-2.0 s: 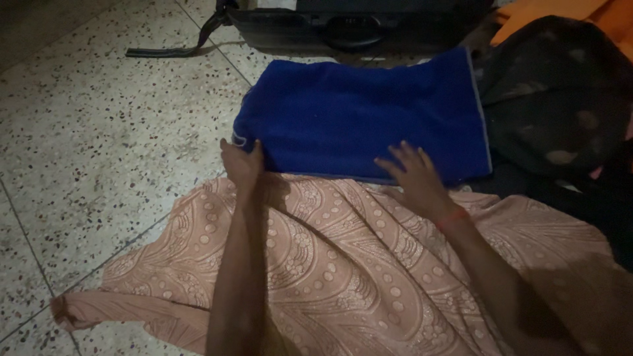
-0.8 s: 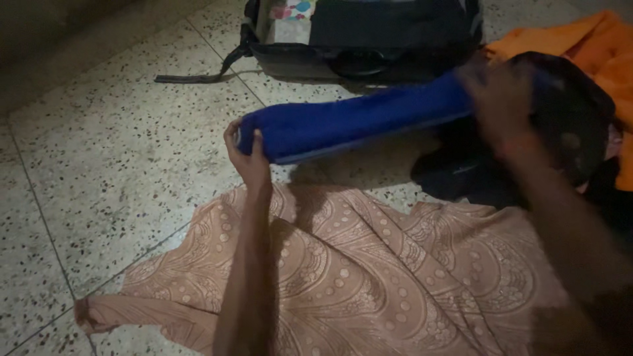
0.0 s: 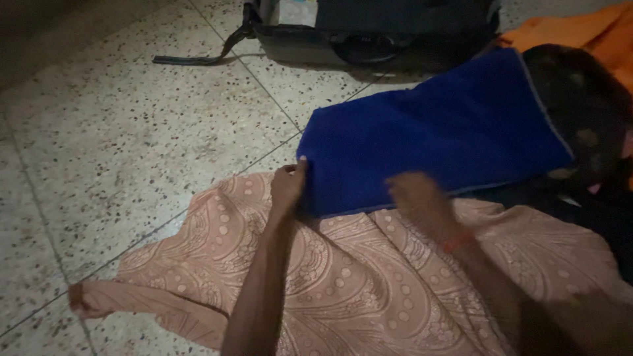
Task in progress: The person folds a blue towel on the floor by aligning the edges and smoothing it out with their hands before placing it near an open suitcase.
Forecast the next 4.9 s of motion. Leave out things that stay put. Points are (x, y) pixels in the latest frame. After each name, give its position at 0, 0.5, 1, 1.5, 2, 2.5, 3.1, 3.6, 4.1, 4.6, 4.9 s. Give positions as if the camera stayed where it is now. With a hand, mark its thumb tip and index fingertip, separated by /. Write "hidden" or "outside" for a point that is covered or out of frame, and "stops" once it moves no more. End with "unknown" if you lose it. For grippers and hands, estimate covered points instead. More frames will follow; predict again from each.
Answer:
blue towel: (435, 140) (444, 132) (446, 132) (447, 134) (440, 136) (433, 133) stops
left hand: (303, 159)/(299, 169) (328, 173)/(330, 159) (315, 164)/(306, 157) (332, 174)/(327, 167) (314, 144)/(309, 138) (329, 145)/(320, 143) (318, 134)/(305, 113) (316, 129)/(316, 121) (315, 137)/(311, 137) (309, 135)/(298, 116) (307, 127)/(293, 124)
right hand: (395, 192)/(390, 180) (341, 206)/(349, 161) (369, 173)/(372, 191) (388, 169)/(379, 174) (359, 181)/(362, 173) (375, 173)/(379, 174) (375, 175)/(375, 174) (377, 174)/(373, 169) (376, 173)/(372, 168) (374, 174)/(371, 170) (365, 187)/(365, 177)

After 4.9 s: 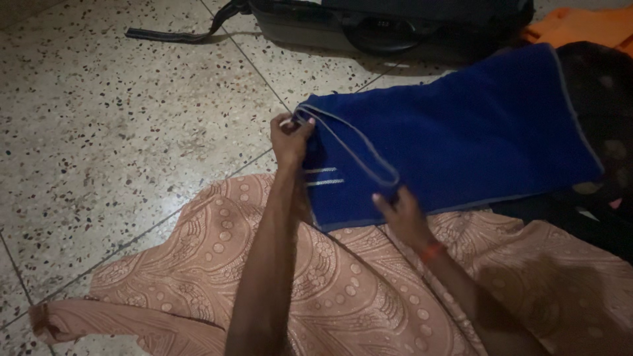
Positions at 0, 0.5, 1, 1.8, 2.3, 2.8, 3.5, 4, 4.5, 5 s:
left hand: (309, 121)/(292, 116) (315, 119)/(298, 101) (293, 114)/(276, 94) (299, 114)/(288, 94) (303, 128)/(290, 91) (294, 119)/(271, 104) (302, 116)/(301, 113) (297, 122)/(289, 103) (299, 128)/(286, 120) (306, 146)/(290, 127)
right hand: (377, 197)/(375, 184) (344, 231)/(342, 198) (342, 231)/(339, 202) (340, 231)/(339, 200) (295, 199)/(316, 168) (308, 191)/(321, 176) (332, 195)/(326, 180) (319, 231)/(319, 206) (335, 217)/(314, 207) (344, 226)/(340, 198)

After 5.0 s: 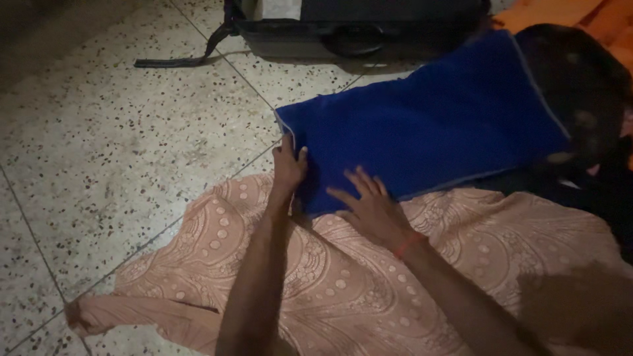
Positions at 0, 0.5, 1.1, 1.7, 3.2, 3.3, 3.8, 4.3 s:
blue towel: (423, 131) (408, 138) (413, 134) (406, 135) (408, 131) (408, 133) (405, 137) (405, 137)
left hand: (303, 148)/(287, 132) (283, 142)/(268, 125) (324, 154)/(310, 132) (325, 155)/(308, 132) (325, 155)/(310, 131) (325, 155)/(309, 131) (324, 155)/(309, 132) (308, 147)/(270, 134)
right hand: (336, 213)/(332, 189) (358, 186)/(366, 160) (323, 164)/(326, 136) (381, 134)/(393, 119) (356, 149)/(352, 122) (343, 159)/(338, 134) (405, 101)/(427, 74) (369, 144)/(377, 119)

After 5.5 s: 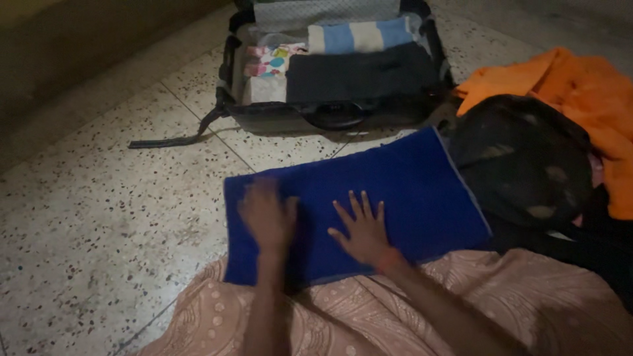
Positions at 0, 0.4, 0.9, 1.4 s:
left hand: (290, 201)/(267, 182) (324, 207)/(310, 185) stops
right hand: (331, 229)/(337, 200) (322, 199)/(323, 175) (346, 177)/(359, 154) (392, 181)/(410, 155)

